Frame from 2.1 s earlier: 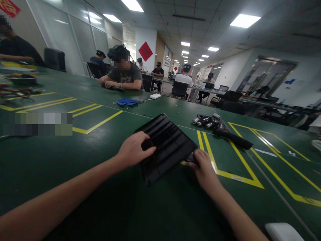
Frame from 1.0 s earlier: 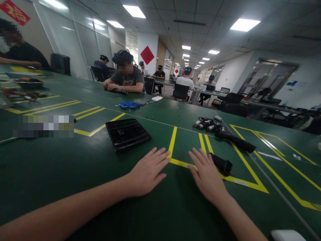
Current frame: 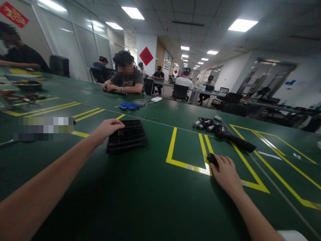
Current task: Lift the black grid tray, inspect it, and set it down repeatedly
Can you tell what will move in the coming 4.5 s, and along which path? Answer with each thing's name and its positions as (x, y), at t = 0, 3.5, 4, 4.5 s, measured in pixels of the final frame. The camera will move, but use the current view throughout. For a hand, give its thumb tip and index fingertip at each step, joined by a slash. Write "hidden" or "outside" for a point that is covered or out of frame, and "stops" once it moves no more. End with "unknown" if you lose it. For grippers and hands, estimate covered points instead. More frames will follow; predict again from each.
black grid tray: (127, 136) (188, 184) (188, 184) (172, 166)
left hand: (125, 126)/(124, 127) (165, 173)/(165, 172) (171, 186)/(169, 167) (158, 164)/(153, 157)

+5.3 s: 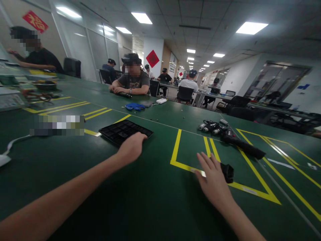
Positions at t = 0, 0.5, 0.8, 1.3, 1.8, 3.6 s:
black handle grip: (225, 171) (215, 166) (215, 166) (214, 165) (214, 166) hidden
left hand: (139, 141)/(144, 139) (168, 190)/(169, 189) (163, 175)/(169, 167) (153, 166)/(156, 165) (127, 131)/(124, 131) (156, 159)/(154, 160)
right hand: (198, 171)/(199, 155) (206, 167)/(204, 156) (211, 168)/(212, 159) (211, 169)/(211, 159) (212, 167)/(216, 158) unknown

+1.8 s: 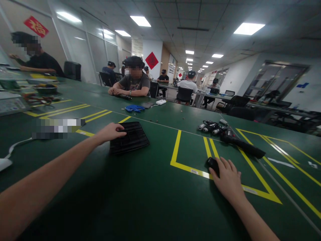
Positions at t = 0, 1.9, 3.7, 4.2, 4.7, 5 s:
black grid tray: (129, 137) hidden hidden hidden (174, 172) (138, 139)
left hand: (128, 133)/(125, 132) (156, 160)/(155, 161) (164, 180)/(166, 182) (164, 165)/(159, 168) (160, 170)/(157, 161) (141, 142)/(132, 142)

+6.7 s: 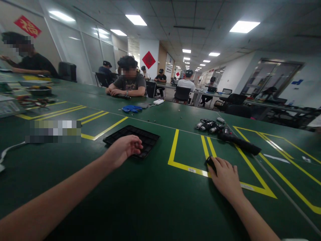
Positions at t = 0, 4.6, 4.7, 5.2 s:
black grid tray: (132, 141) (182, 170) (162, 147) (121, 136)
black handle grip: (213, 165) hidden (203, 160) (220, 164)
left hand: (139, 142)/(140, 146) (166, 169)/(163, 159) (154, 150)/(149, 145) (124, 131)/(117, 133)
right hand: (211, 166)/(211, 157) (194, 169)/(193, 155) (205, 164)/(207, 147) (220, 163)/(225, 151)

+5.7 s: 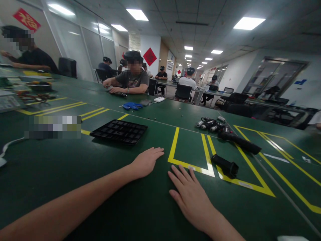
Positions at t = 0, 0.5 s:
left hand: (157, 158)/(166, 154) (174, 203)/(184, 190)
right hand: (169, 193)/(166, 175) (217, 162)/(220, 157)

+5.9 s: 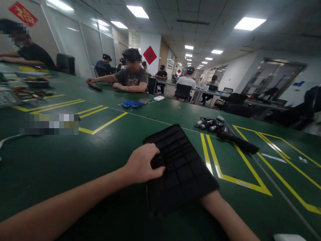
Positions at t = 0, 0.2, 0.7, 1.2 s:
black grid tray: (178, 169) (136, 132) (124, 131) (124, 131)
black handle grip: hidden (213, 157) (222, 165) (222, 165)
left hand: (160, 165)/(157, 156) (136, 135)/(127, 136) (140, 144)/(146, 141) (161, 174)/(164, 168)
right hand: (192, 164)/(193, 159) (212, 159)/(216, 147) (198, 165)/(201, 151) (181, 179)/(177, 166)

